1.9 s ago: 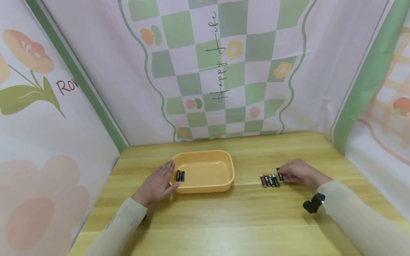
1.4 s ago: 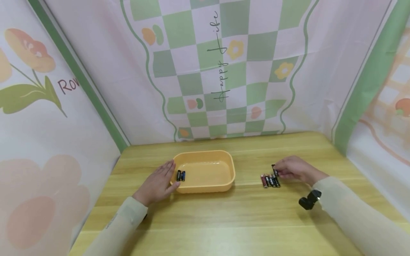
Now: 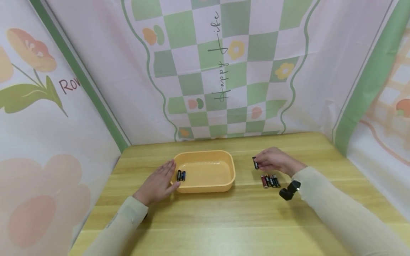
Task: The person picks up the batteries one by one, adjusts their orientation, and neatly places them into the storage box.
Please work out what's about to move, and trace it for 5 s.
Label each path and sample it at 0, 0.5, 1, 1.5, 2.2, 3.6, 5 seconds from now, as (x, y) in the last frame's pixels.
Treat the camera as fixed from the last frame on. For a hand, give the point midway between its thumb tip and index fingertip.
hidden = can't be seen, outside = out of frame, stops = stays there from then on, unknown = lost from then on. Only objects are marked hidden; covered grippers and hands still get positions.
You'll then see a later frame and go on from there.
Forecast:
black battery: (256, 163) (250, 163) (243, 164) (237, 162) (224, 163) (206, 166) (194, 168)
right hand: (263, 159) (257, 160) (250, 161) (244, 159) (232, 159) (214, 163) (202, 165)

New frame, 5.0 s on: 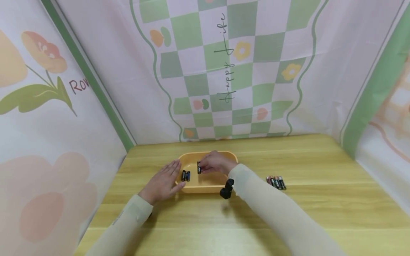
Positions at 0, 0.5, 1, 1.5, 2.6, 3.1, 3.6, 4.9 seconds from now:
black battery: (199, 168) (193, 169) (192, 171) (193, 174) stops
right hand: (207, 165) (201, 167) (200, 169) (201, 171) (200, 173) (207, 173) (220, 168) (275, 165)

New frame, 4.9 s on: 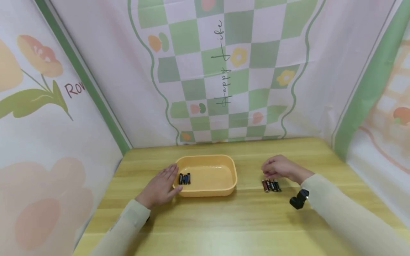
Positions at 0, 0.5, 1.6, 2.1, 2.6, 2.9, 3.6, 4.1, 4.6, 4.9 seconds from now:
black battery with gold end: (277, 186) (277, 186) (277, 186) (281, 186) (278, 181) (276, 177) (263, 170) (247, 165) (233, 163) (229, 163)
right hand: (270, 168) (285, 174) (287, 185) (288, 182) (284, 177) (282, 175) (269, 167) (254, 163) (241, 160) (236, 160)

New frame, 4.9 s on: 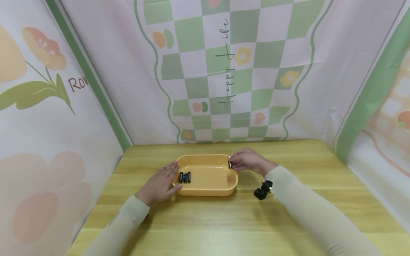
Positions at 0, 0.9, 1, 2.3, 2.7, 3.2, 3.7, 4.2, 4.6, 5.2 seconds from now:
black battery with gold end: (230, 163) (217, 164) (215, 164) (199, 167) (196, 169) (194, 173) (193, 176) stops
right hand: (237, 160) (225, 161) (222, 161) (206, 165) (203, 168) (201, 171) (200, 173) stops

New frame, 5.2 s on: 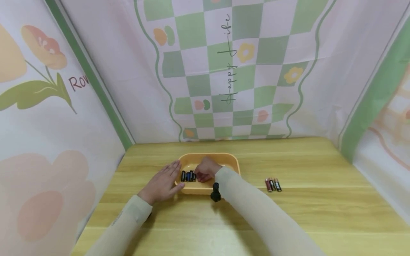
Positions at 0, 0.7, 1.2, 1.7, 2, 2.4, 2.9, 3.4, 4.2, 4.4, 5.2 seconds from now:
right hand: (203, 174) (212, 169) (220, 168) (235, 163) (244, 161) (256, 162) (268, 162) (276, 166) (284, 178) (285, 179) (286, 183)

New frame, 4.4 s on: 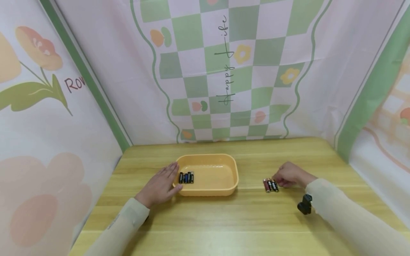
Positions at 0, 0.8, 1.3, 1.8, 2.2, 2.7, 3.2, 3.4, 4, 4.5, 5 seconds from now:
black battery with white label: (275, 186) (276, 186) (277, 183) (275, 178) (268, 174) (255, 165) (244, 160) (240, 159) (230, 157) (220, 161) (214, 162)
right hand: (283, 179) (284, 183) (284, 181) (281, 176) (275, 171) (263, 163) (251, 158) (248, 157) (237, 156) (228, 159) (221, 160)

